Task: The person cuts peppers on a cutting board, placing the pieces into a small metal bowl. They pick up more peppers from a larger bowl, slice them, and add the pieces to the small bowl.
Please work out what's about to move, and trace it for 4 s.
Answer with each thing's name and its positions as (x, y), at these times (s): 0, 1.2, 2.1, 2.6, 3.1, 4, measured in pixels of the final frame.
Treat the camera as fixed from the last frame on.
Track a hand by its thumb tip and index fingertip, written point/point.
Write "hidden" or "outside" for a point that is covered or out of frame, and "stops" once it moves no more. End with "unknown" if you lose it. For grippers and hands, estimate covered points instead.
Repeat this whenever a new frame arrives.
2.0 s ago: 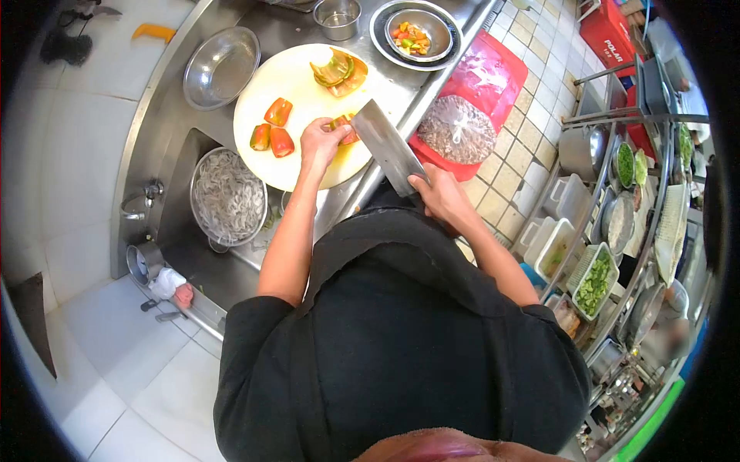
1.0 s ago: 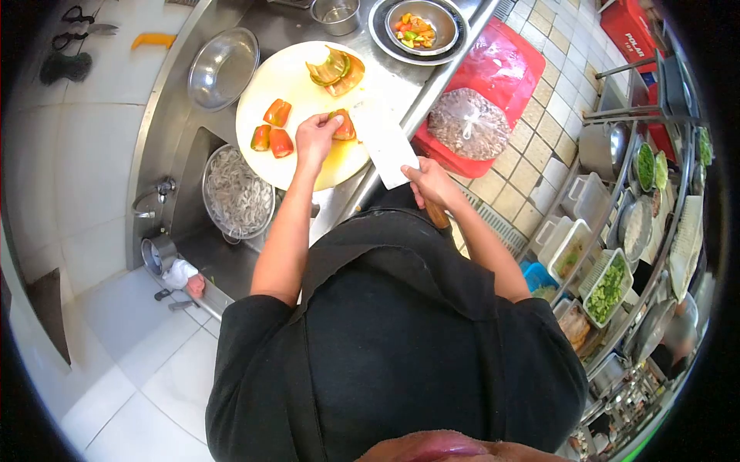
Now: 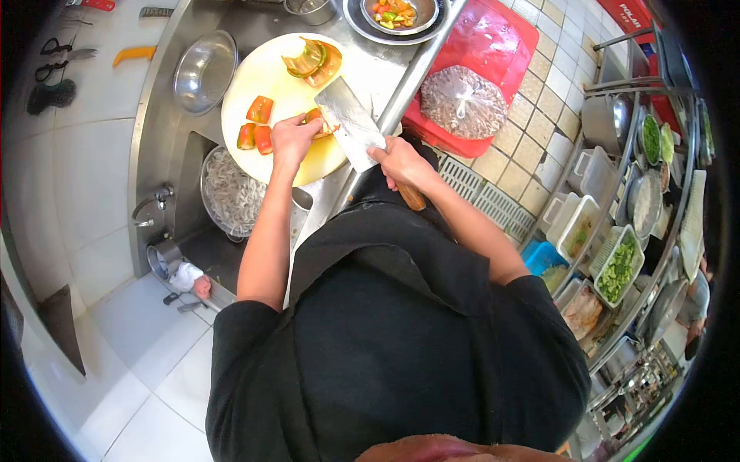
steel cleaver with wooden handle: (360, 135) (366, 135) (354, 143) (351, 144) (349, 153) (347, 156)
red bell pepper piece: (320, 122) (322, 129) (314, 138) (310, 145) (309, 146) (304, 144)
left hand: (320, 121)/(305, 117) (320, 131)/(309, 124) (308, 138)/(309, 135) (302, 150)/(302, 150) (300, 151)/(303, 153) (300, 146)/(298, 148)
right hand: (371, 151)/(383, 161) (377, 149)/(388, 159) (364, 156)/(373, 165) (363, 157)/(371, 165) (362, 167)/(367, 173) (360, 168)/(365, 174)

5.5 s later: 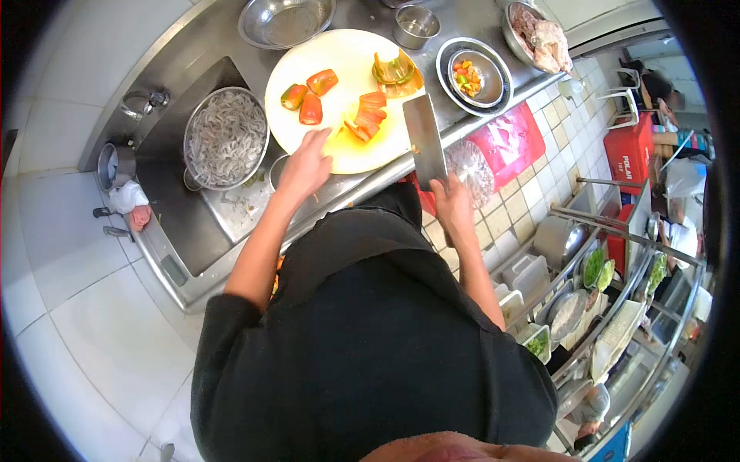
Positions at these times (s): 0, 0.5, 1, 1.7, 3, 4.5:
steel cleaver with wooden handle: (428, 151) (421, 167) (439, 163) (451, 156) (460, 82) (461, 86)
red bell pepper piece: (365, 121) (365, 121) (370, 116) (389, 65) (385, 72) hidden
stack of green-orange pepper slices: (397, 74) (397, 74) (397, 74) (397, 74) (397, 74) (395, 89)
left hand: (331, 156)/(331, 135) (335, 133)/(334, 134) (364, 144)/(362, 118) (370, 62)/(385, 63) (380, 71)/(364, 62) (401, 103)/(382, 83)
right hand: (435, 181)/(441, 183) (435, 201)/(444, 199) (449, 198)/(456, 198) (469, 182)/(472, 181) (468, 102)/(472, 90) (404, 84)/(397, 72)

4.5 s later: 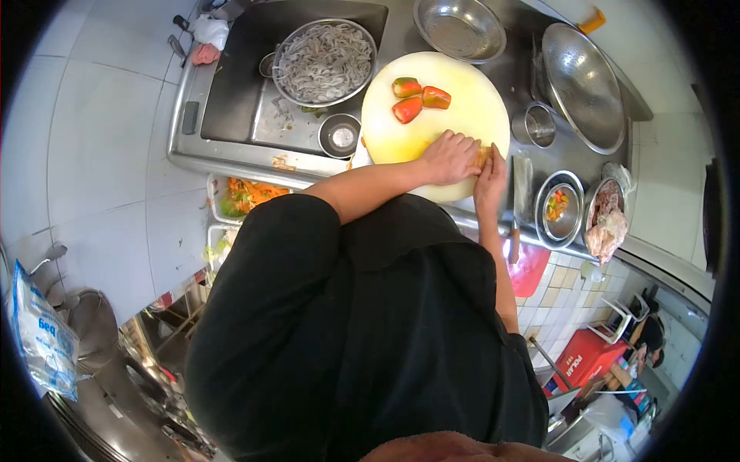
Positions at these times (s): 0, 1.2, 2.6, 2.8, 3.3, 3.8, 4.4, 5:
stack of green-orange pepper slices: (480, 156) (469, 161) (480, 164) (480, 162) (481, 165) (476, 165) (471, 167) (470, 169)
left hand: (475, 170)/(476, 143) (456, 173)/(469, 144) (463, 179)/(479, 149) (465, 172)/(475, 149) (468, 180)/(481, 157) (458, 177)/(478, 154) (449, 178)/(470, 149) (458, 182)/(480, 154)
right hand: (490, 159)/(493, 146) (475, 175)/(478, 142) (479, 180)/(490, 142) (484, 187)/(498, 158) (474, 181)/(494, 153) (476, 180)/(487, 155) (470, 180)/(483, 159) (481, 172)/(484, 162)

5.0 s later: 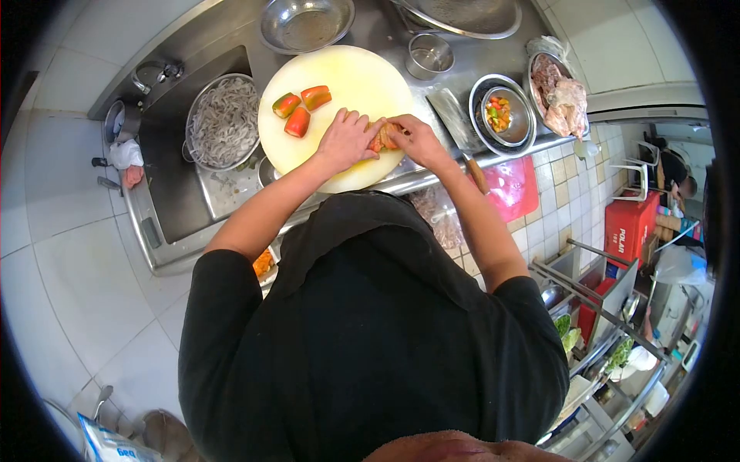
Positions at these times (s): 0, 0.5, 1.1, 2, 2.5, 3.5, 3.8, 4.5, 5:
steel cleaver with wooden handle: (457, 131) (457, 131) (457, 131) (452, 144) (443, 142) (408, 157) (407, 155) (401, 150) (400, 148)
stack of green-orange pepper slices: (380, 137) (367, 145) (371, 143) (372, 141) (373, 141) (369, 142) (368, 141) stops
left hand: (377, 156)/(381, 119) (361, 141)/(357, 127) (374, 148)/(375, 141) (375, 153)/(386, 145) (376, 153)/(387, 144) (378, 156)/(391, 147) (378, 156)/(390, 145) stops
right hand: (391, 134)/(391, 122) (391, 134)/(382, 123) (387, 135)/(385, 127) (458, 182)/(462, 172) (441, 176)/(452, 159) (429, 190)/(428, 192) (427, 185)/(427, 187) (420, 181)/(420, 185) (421, 180)/(418, 186)

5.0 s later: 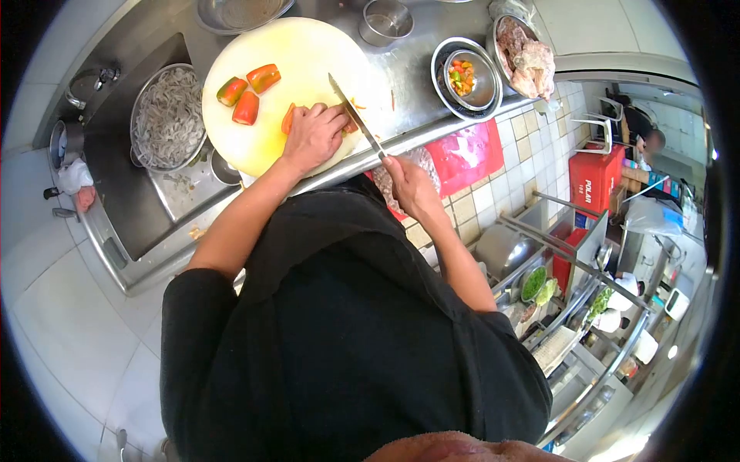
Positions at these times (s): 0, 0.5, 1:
right hand: (389, 158)/(385, 163) (379, 159)/(378, 164) (373, 157)/(372, 161)

